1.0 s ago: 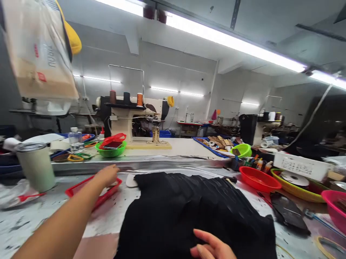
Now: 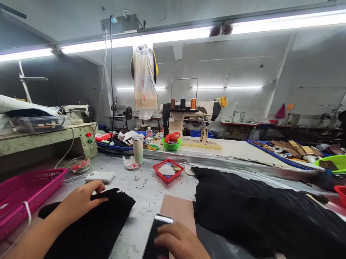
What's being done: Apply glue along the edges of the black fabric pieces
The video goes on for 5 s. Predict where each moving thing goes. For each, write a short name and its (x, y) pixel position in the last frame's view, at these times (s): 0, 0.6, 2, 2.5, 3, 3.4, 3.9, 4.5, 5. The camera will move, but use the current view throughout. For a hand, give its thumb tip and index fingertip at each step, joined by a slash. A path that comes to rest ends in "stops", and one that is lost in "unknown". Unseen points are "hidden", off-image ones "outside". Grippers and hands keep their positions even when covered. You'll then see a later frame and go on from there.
black fabric piece: (92, 227) (88, 236) hidden outside outside outside outside outside outside
yellow glue squeeze bottle: hidden hidden outside outside outside outside (224, 223) (203, 208) (224, 226)
left hand: (106, 197)/(100, 195) (94, 215)/(98, 214) unknown
right hand: outside/(149, 244) (113, 212)/(108, 209) unknown

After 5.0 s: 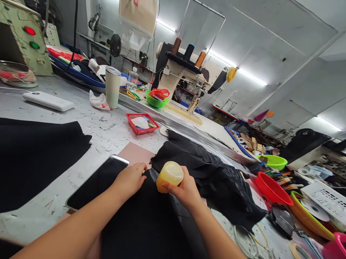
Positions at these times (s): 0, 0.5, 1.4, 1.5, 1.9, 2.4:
black fabric piece: (141, 223) (144, 228) (139, 244) (141, 244) (140, 244) (149, 236)
yellow glue squeeze bottle: (170, 177) (170, 177) (211, 254) outside outside (180, 193)
left hand: (143, 176)/(146, 173) (143, 169)/(144, 170) stops
right hand: (164, 183)/(174, 173) (165, 185)/(176, 174) outside/(218, 247) outside outside/(222, 255) (177, 203)/(187, 189)

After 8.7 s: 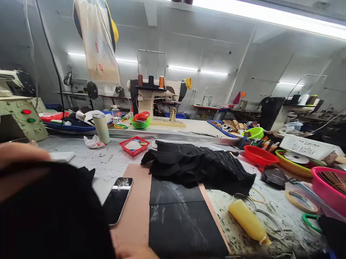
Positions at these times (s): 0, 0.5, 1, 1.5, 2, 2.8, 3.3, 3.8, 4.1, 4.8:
black fabric piece: hidden (153, 220) (165, 225) (168, 223) (169, 232) (163, 223) (159, 219) (160, 222) (161, 224) (171, 238)
yellow glue squeeze bottle: (248, 221) (248, 221) (248, 221) (248, 221) (248, 221) (171, 180) (157, 175) (153, 173) (160, 176) (181, 187)

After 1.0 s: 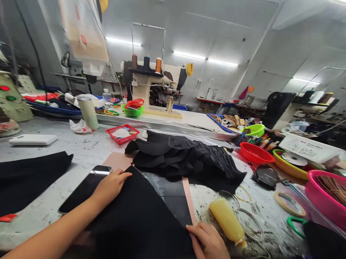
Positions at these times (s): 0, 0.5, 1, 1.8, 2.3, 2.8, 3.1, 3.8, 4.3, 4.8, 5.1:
black fabric piece: (138, 219) (138, 219) (142, 226) (136, 217) (132, 213) (133, 216) (133, 219) (142, 233) (141, 234) (138, 237) (139, 235)
yellow glue squeeze bottle: (227, 222) (227, 222) (227, 222) (150, 175) (137, 167) (133, 166) (140, 169) (160, 182) (171, 193) (191, 211) (207, 228)
left hand: (125, 178)/(131, 176) (126, 178)/(132, 174) (126, 181)/(134, 178) (126, 182)/(129, 184) (125, 184)/(128, 187) (124, 185)/(127, 185) (125, 185)/(127, 185) (127, 179)/(127, 175) (127, 175)/(125, 176) stops

